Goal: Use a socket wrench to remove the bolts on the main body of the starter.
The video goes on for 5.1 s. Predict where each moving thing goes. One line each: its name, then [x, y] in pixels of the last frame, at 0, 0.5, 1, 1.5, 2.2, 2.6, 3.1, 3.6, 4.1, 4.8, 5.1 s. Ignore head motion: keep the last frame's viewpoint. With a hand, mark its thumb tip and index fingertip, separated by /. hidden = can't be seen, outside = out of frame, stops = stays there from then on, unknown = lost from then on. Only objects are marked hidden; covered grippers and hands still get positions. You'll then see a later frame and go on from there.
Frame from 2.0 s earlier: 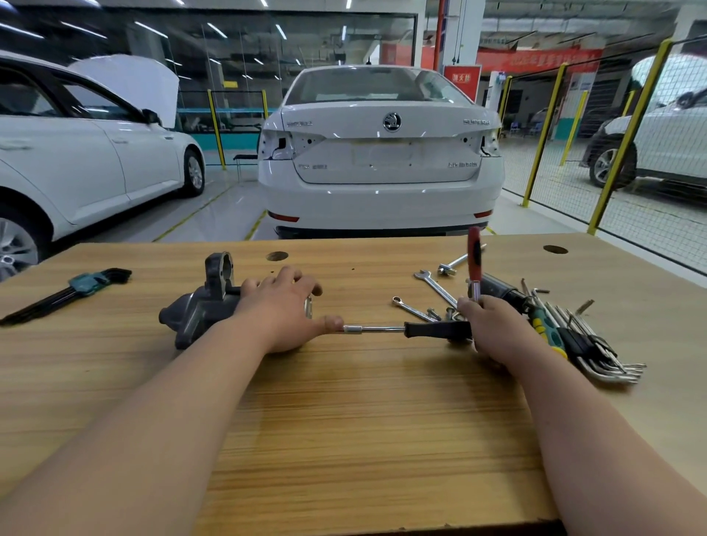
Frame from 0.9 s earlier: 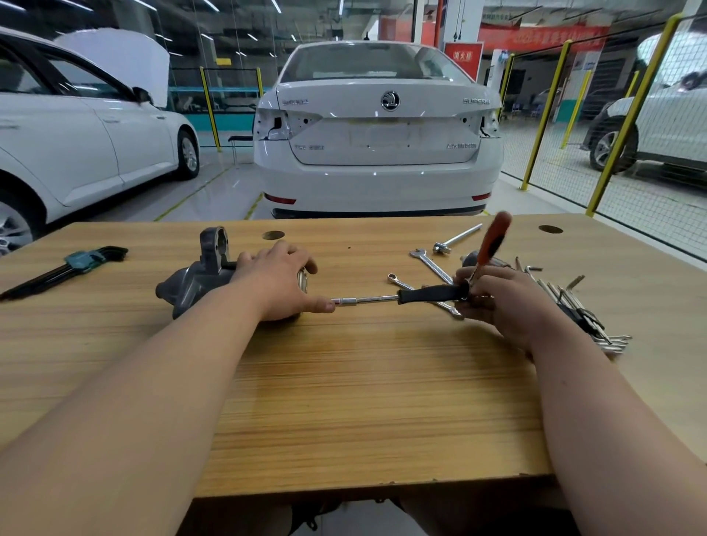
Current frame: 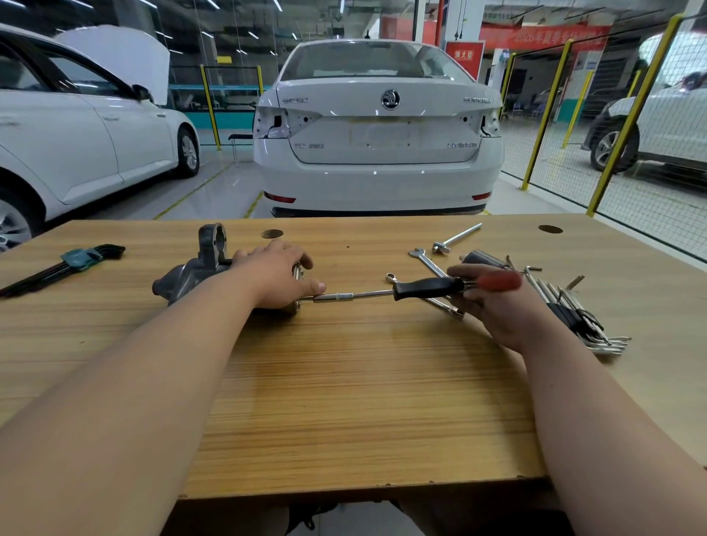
left hand: [326, 281]/[310, 261] [324, 281]/[310, 259] [313, 277]/[314, 262] [305, 287]/[313, 280] [321, 290]/[324, 288] [321, 292]/[323, 284] [320, 296]/[322, 288] [326, 295]/[324, 278] [321, 293]/[322, 289] [322, 294]/[323, 284] [322, 294]/[320, 291]
right hand: [462, 295]/[446, 274] [461, 292]/[449, 278] [459, 278]/[449, 268] [459, 289]/[446, 271] [457, 264]/[445, 279] [458, 286]/[443, 268] [459, 259]/[453, 272] [452, 276]/[446, 270] [449, 278]/[446, 280] [459, 285]/[448, 276] [459, 295]/[446, 275]

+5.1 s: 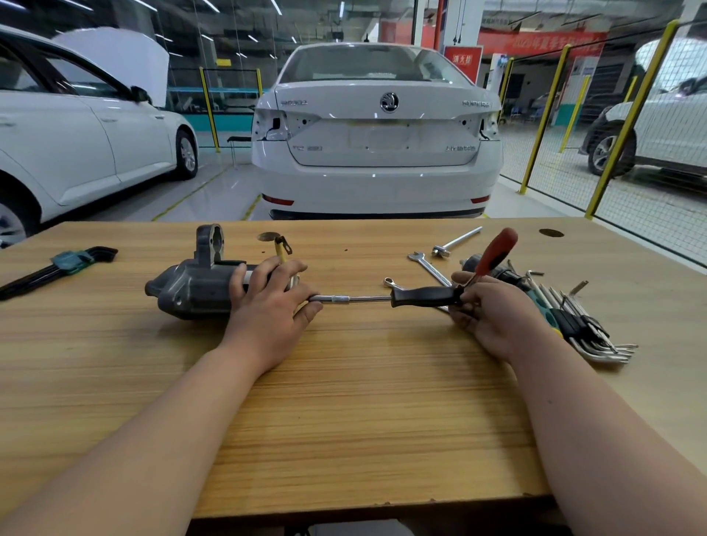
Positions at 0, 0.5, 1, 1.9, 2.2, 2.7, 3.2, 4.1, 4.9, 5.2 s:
left hand: [319, 298]/[317, 296] [315, 304]/[316, 296] [322, 300]/[317, 290] [316, 301]/[315, 294] [320, 296]/[317, 292] [318, 302]/[317, 294] [318, 297]/[315, 295] [316, 296]/[318, 291] [320, 300]/[316, 281] [318, 297]/[319, 284]
right hand: [460, 300]/[446, 279] [456, 270]/[453, 287] [457, 293]/[444, 276] [454, 275]/[445, 281] [455, 295]/[440, 276] [456, 273]/[453, 283] [456, 290]/[443, 277] [459, 302]/[442, 280] [455, 289]/[444, 279] [464, 302]/[445, 278]

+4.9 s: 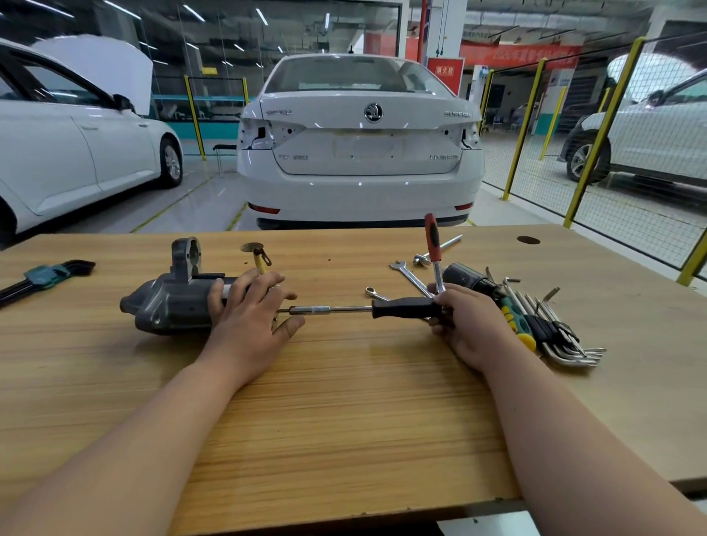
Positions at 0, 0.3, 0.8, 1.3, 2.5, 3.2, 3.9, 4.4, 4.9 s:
gray metal starter motor: [196, 303] [195, 302] [195, 303] [195, 302] [197, 301] [196, 302] [210, 301] stops
left hand: [301, 312]/[297, 293] [299, 309]/[300, 296] [296, 311]/[300, 306] [296, 313]/[297, 307] [299, 308]/[300, 305] [302, 315]/[301, 301] [312, 306]/[315, 307] [311, 310]/[315, 306] [310, 308]/[314, 296]
right hand: [433, 298]/[422, 289] [442, 311]/[423, 288] [442, 310]/[430, 289] [435, 286]/[429, 297] [438, 298]/[427, 291] [438, 305]/[426, 288] [451, 295]/[437, 289] [449, 292]/[443, 293] [457, 296]/[444, 276]

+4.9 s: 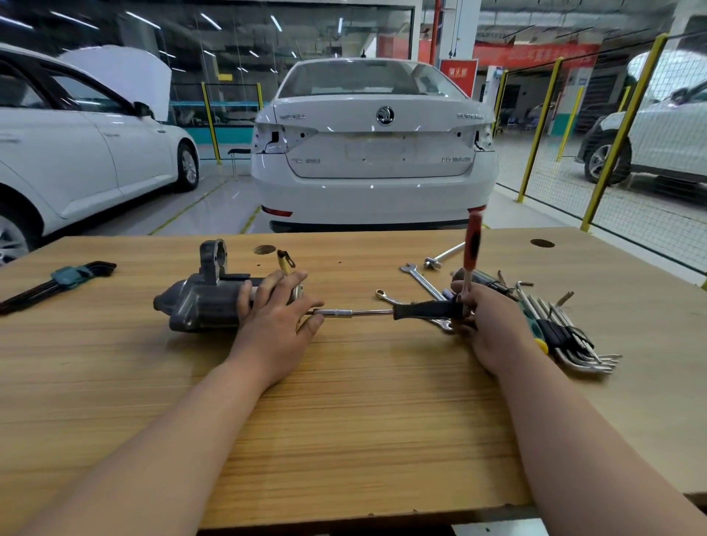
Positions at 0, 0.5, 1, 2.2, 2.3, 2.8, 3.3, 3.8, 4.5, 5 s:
left hand: [321, 310]/[325, 298] [320, 316]/[321, 308] [320, 318]/[314, 284] [318, 309]/[324, 301] [317, 309]/[323, 302] [318, 314]/[323, 309] stops
right hand: [467, 299]/[455, 279] [453, 293]/[445, 292] [461, 288]/[445, 285] [461, 297]/[444, 281] [462, 302]/[445, 287] [457, 298]/[449, 290] [448, 294]/[438, 285] [453, 298]/[447, 289] [455, 315]/[450, 287] [457, 313]/[446, 293]

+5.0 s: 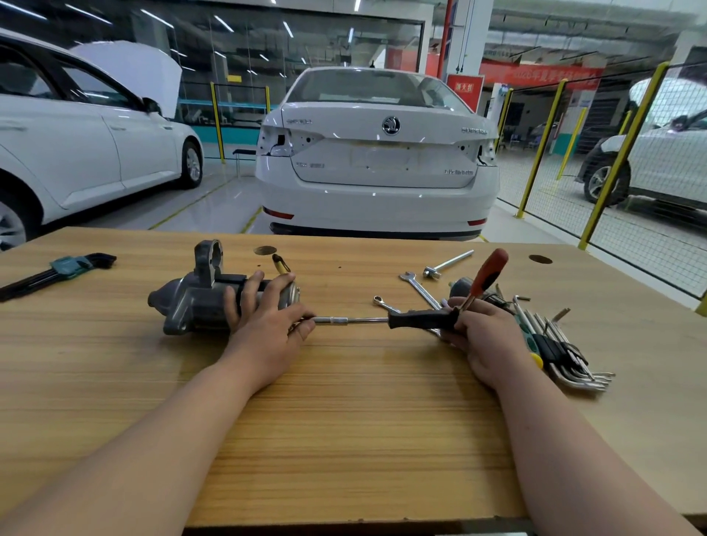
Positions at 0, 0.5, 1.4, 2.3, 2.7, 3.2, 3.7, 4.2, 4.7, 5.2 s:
left hand: [313, 315]/[318, 314] [313, 318]/[319, 316] [317, 320]/[318, 318] [316, 318]/[319, 316] [316, 321]/[319, 317] [317, 324]/[317, 318] [318, 319]/[318, 314] [316, 321]/[317, 315] [316, 323]/[316, 318] [323, 327]/[318, 309]
right hand: [454, 324]/[444, 303] [456, 313]/[447, 317] [455, 318]/[443, 319] [435, 308]/[438, 322] [441, 295]/[432, 319] [440, 299]/[429, 319] [432, 317]/[428, 307] [441, 283]/[434, 330] [454, 293]/[439, 322] [442, 315]/[429, 315]

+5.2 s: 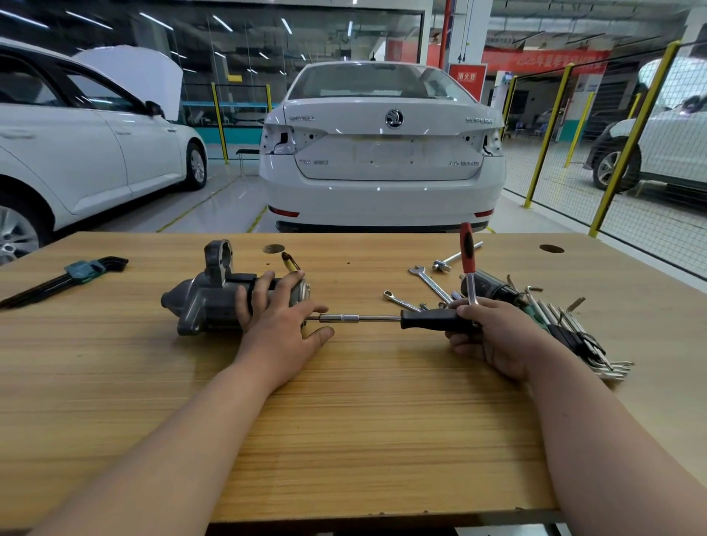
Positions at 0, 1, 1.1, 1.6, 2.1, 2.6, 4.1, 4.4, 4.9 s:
left hand: [335, 324]/[329, 305] [329, 321]/[324, 296] [322, 329]/[311, 275] [319, 315]/[312, 258] [332, 330]/[319, 263] [332, 329]/[320, 275] [333, 324]/[331, 308] [338, 319]/[334, 311] [335, 323]/[332, 315]
right hand: [454, 308]/[441, 309] [454, 290]/[443, 315] [454, 291]/[442, 313] [450, 318]/[445, 301] [448, 303]/[446, 297] [456, 290]/[449, 290] [450, 304]/[446, 297] [456, 304]/[454, 287] [451, 305]/[449, 295]

